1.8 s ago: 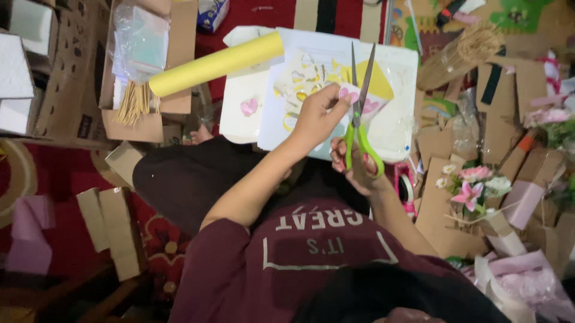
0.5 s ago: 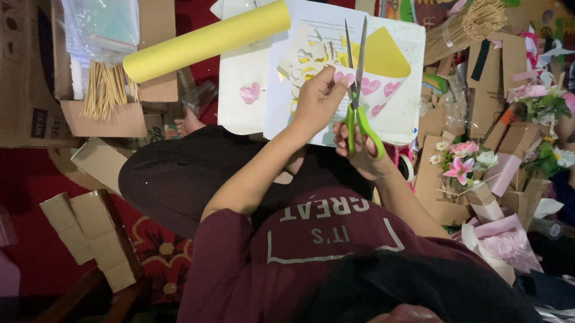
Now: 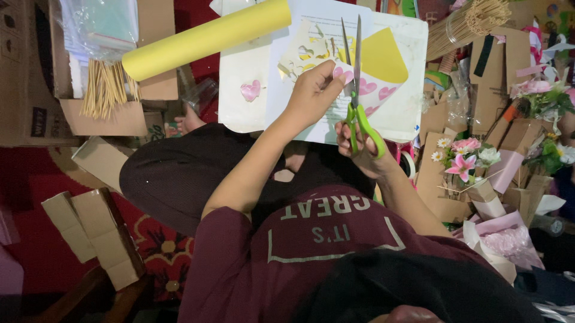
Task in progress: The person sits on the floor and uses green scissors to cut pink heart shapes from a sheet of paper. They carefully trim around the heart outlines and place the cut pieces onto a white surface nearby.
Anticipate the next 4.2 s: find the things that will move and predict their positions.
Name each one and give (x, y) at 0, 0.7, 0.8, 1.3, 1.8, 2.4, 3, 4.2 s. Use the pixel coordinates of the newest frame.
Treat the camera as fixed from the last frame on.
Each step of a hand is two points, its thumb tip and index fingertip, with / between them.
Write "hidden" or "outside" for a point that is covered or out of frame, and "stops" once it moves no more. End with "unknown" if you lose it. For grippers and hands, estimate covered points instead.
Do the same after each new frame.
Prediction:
green-handled scissors: (354, 99) (359, 104) (359, 104) (359, 110) (360, 113) (365, 118) (360, 103) (357, 102)
pink heart cutout: (342, 74) (347, 74) (347, 74) (343, 68) (345, 80) (354, 91) (355, 74) (353, 76)
left hand: (341, 78)/(337, 88) (344, 78)/(342, 84) (344, 76)/(343, 84) (337, 67)/(339, 78) (341, 80)/(339, 87) (351, 91)/(345, 94) (351, 84)/(354, 85) (350, 84)/(351, 91)
right hand: (370, 142)/(348, 136) (371, 142)/(354, 140) (371, 143)/(355, 140) (378, 148)/(348, 145) (377, 159)/(346, 141) (384, 168)/(347, 143) (373, 150)/(339, 136) (368, 147)/(341, 137)

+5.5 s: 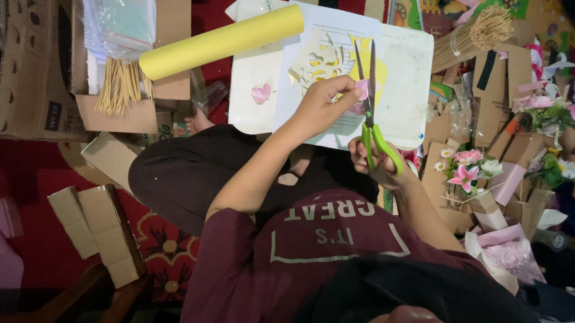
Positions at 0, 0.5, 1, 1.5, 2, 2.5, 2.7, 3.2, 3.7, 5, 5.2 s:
pink heart sheet with yellow backing: (374, 79) (367, 72) (368, 73) (369, 74) (376, 82) (382, 82) (386, 82) (390, 82) (388, 83) (381, 82) (379, 84)

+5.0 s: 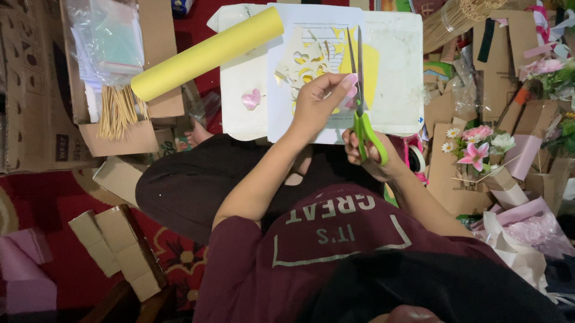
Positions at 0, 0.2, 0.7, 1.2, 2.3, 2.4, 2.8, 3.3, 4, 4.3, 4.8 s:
green-handled scissors: (359, 108) (358, 109) (357, 110) (358, 118) (369, 119) (386, 109) (363, 90) (399, 69) (410, 70) stops
pink heart sheet with yellow backing: (364, 74) (363, 75) (359, 75) (356, 78) (347, 83) (347, 83) (349, 79) (348, 85) (359, 81) stops
pink heart cutout: (350, 84) (349, 88) (345, 92) (341, 99) (336, 101) (335, 93) (345, 82) (239, 86) (249, 98) (249, 99) (257, 101)
left hand: (350, 86)/(352, 84) (349, 85)/(352, 85) (345, 87)/(346, 90) (344, 98)/(340, 104) (337, 99)/(337, 103) (338, 89)/(338, 95) (345, 75)/(347, 78) (240, 82)/(233, 63) (252, 95)/(249, 102) (261, 102)/(241, 87) (254, 102)/(254, 99)
right hand: (369, 148)/(354, 145) (369, 149)/(352, 143) (372, 148)/(355, 145) (377, 154)/(360, 152) (384, 155)/(368, 148) (381, 149)/(371, 134) (347, 111)/(352, 111) (374, 94)/(378, 97) (385, 95)/(390, 103) stops

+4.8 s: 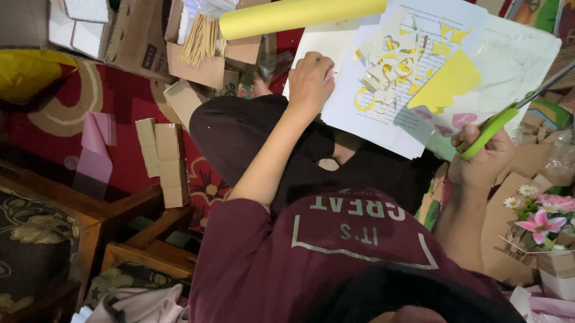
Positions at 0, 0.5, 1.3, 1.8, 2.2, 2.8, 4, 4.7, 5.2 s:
green-handled scissors: (516, 106) (513, 106) (508, 109) (506, 98) (478, 90) (535, 122) (517, 180) (500, 144) (504, 144)
pink heart sheet with yellow backing: (449, 94) (449, 94) (454, 96) (479, 92) (474, 83) (480, 101) (557, 82) (540, 92) (504, 77)
left hand: (326, 75)/(328, 73) (320, 88)/(326, 56) (352, 84)/(352, 50) (455, 107)/(482, 63) (448, 97)/(450, 54) (448, 114)/(425, 44) (522, 117)/(522, 100) (506, 113)/(497, 116) (471, 103)/(468, 104)
right hand: (469, 123)/(470, 131) (467, 123)/(467, 133) (468, 124)/(472, 132) (469, 114)/(477, 115) (448, 109)/(457, 109) (480, 125)/(478, 131) (468, 193)/(474, 175) (469, 181)/(457, 164) (477, 197)/(451, 164)

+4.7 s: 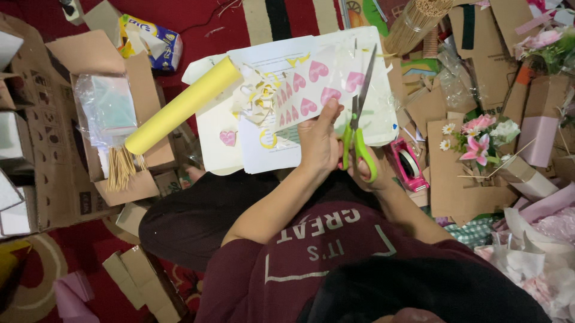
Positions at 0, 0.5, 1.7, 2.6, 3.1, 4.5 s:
green-handled scissors: (354, 121) (359, 119) (351, 129) (356, 123) (359, 124) (352, 133)
pink heart sheet with yellow backing: (322, 85) (317, 80) (303, 80) (307, 86) (309, 81) (305, 80)
left hand: (336, 101)/(334, 106) (325, 103)/(324, 105) (309, 104)/(308, 97) (320, 108)/(321, 97) (320, 104)/(322, 93) (306, 102)/(309, 95)
right hand: (352, 159)/(341, 151) (366, 166)/(342, 152) (365, 170)/(344, 161) (361, 163)/(347, 160) (366, 164)/(353, 162) (366, 167)/(359, 168)

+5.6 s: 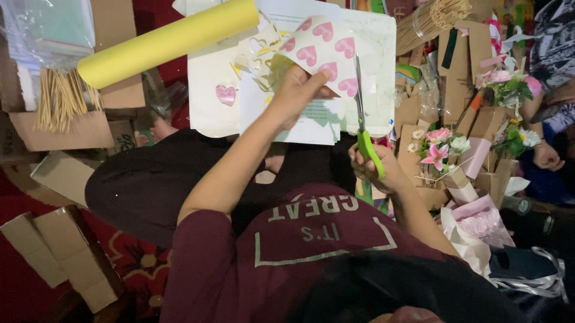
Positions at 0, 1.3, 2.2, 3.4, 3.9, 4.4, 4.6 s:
green-handled scissors: (362, 127) (354, 118) (347, 129) (349, 117) stops
pink heart sheet with yellow backing: (322, 56) (329, 58) (341, 66) (349, 66) stops
left hand: (325, 81)/(328, 80) (342, 90)/(298, 48) (332, 107)/(342, 54) (341, 94)/(342, 94) (335, 92)/(334, 100) stops
right hand: (367, 161)/(360, 163) (358, 160)/(343, 156) (365, 168)/(342, 163) (355, 159)/(338, 153) (354, 158)/(338, 155) (357, 157)/(344, 156) (358, 159)/(345, 158)

